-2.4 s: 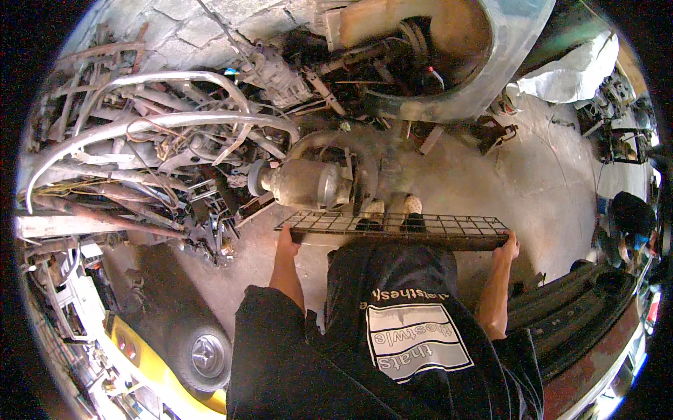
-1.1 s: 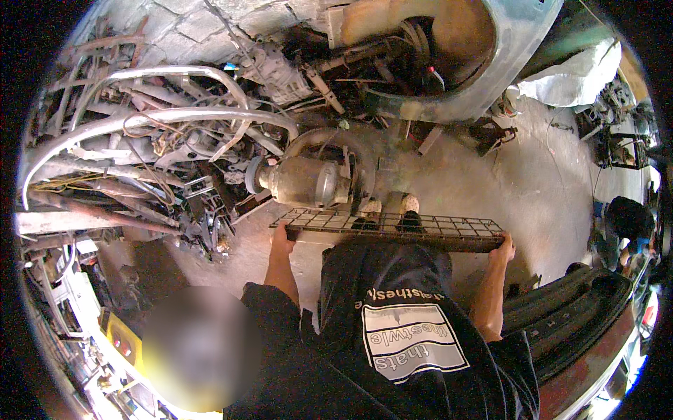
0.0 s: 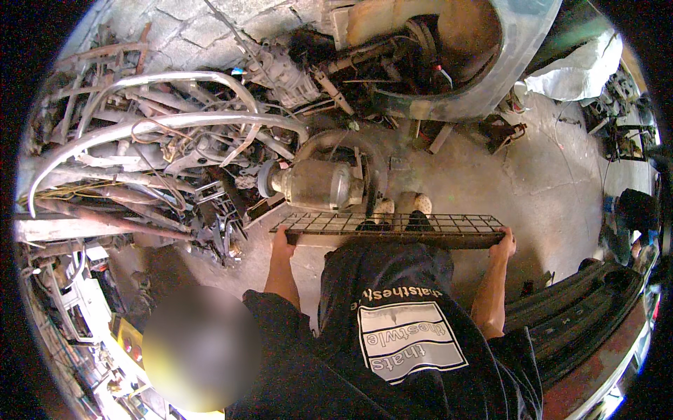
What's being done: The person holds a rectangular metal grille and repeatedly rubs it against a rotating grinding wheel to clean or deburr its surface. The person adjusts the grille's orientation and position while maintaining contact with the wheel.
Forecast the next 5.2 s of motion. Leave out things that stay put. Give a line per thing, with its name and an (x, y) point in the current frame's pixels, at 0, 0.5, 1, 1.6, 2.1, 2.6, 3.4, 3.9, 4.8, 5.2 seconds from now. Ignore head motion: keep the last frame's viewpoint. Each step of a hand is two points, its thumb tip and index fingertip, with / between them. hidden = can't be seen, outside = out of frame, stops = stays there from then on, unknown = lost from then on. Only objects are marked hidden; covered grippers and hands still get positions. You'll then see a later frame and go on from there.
rectangular metal grille: (391, 229) (393, 229) (394, 227) (391, 227) (395, 227) (392, 227) (388, 225) (376, 229) stops
left hand: (285, 225)/(289, 227) (287, 221)/(290, 222) (288, 220)/(292, 221) (285, 226)/(289, 226) (291, 220)/(293, 222) (287, 223)/(290, 226) (284, 227)/(286, 229) (265, 229)/(268, 231) (271, 225)/(272, 228) (269, 223)/(272, 225)
right hand: (504, 228)/(506, 230) (506, 229)/(508, 232) (507, 227)/(511, 230) (505, 224)/(508, 227) (509, 230)/(511, 232) (505, 225)/(507, 228) (500, 221)/(502, 224) (487, 227)/(486, 229) (491, 231)/(492, 234) (491, 228)/(492, 230)

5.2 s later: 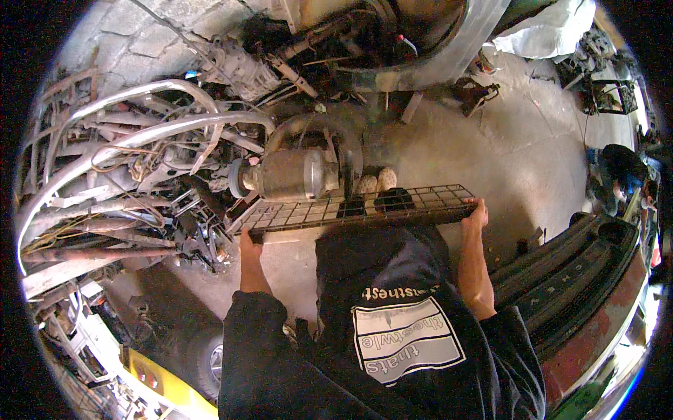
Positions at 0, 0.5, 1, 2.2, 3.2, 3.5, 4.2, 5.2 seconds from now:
rectangular metal grille: (361, 214) (359, 212) (354, 214) (354, 214) (355, 216) (353, 216) (346, 221) (344, 221)
left hand: (247, 224)/(250, 226) (245, 227)/(248, 228) (240, 240)/(246, 241) (243, 240)/(249, 241) (247, 238)/(251, 241) (244, 244)/(249, 247) (242, 258)/(245, 258) (246, 265)/(250, 263)
right hand: (477, 197)/(479, 200) (473, 195)/(476, 197) (467, 185)/(469, 187) (469, 182)/(470, 185) (472, 183)/(474, 185) (468, 181)/(470, 183) (454, 177)/(455, 179) (452, 170)/(453, 170)

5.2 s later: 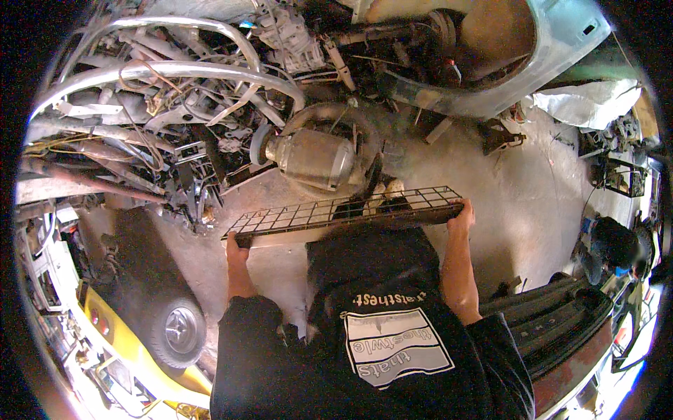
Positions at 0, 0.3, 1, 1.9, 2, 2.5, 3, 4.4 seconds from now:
rectangular metal grille: (346, 216) (343, 217) (347, 215) (349, 220) (349, 220) (335, 223) (327, 226) (327, 220)
left hand: (233, 231)/(238, 231) (232, 233)/(236, 232) (238, 232)/(242, 232) (242, 237)/(246, 237) (243, 237)/(247, 237) (227, 255)/(232, 253) (224, 258)/(227, 257) (215, 235)/(216, 237)
right hand: (462, 199)/(463, 199) (461, 197)/(461, 197) (465, 194)/(466, 194) (467, 194)/(468, 196) (469, 192)/(470, 193) (444, 187)/(446, 187) (438, 184)/(440, 185) (451, 189)/(450, 190)

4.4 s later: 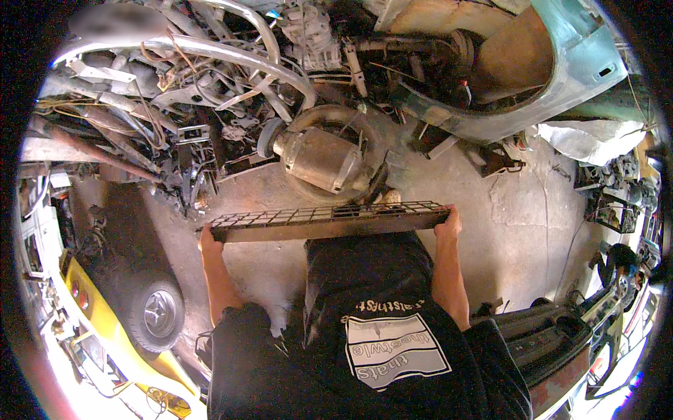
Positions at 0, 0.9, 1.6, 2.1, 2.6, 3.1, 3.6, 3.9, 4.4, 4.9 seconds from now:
rectangular metal grille: (327, 222) (332, 226) (324, 232) (319, 237) (318, 238) (321, 239) (321, 241) (315, 247) (308, 250) (296, 255)
left hand: (210, 223)/(211, 225) (224, 243)/(224, 243) (212, 253)/(214, 252) (210, 264)/(212, 261) (210, 268)/(213, 264) (214, 271)/(219, 267) (225, 284)/(218, 275) (215, 282)/(216, 279) (208, 290)/(207, 285) (195, 297)/(193, 293)
right hand: (448, 206)/(447, 207) (447, 208)/(447, 208) (436, 205)/(438, 206) (428, 205)/(430, 205) (422, 207)/(427, 204) (432, 200)/(433, 200) (428, 200)/(430, 199) (422, 200)/(423, 199) (407, 210)/(409, 204) (397, 212)/(400, 207)

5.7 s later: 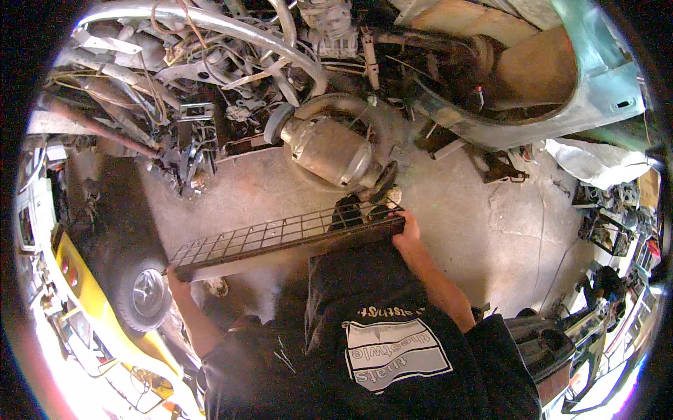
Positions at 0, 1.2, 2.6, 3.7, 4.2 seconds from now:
rectangular metal grille: (290, 237) (285, 233) (302, 225) stops
left hand: (182, 272)/(178, 266) (152, 258)/(154, 255) (167, 241)/(170, 243) (169, 251)/(162, 245) (158, 247)/(161, 246)
right hand: (397, 215)/(396, 212) (386, 218)/(387, 209) (420, 214)/(417, 213) (411, 209)/(406, 208) (411, 209)/(407, 208)

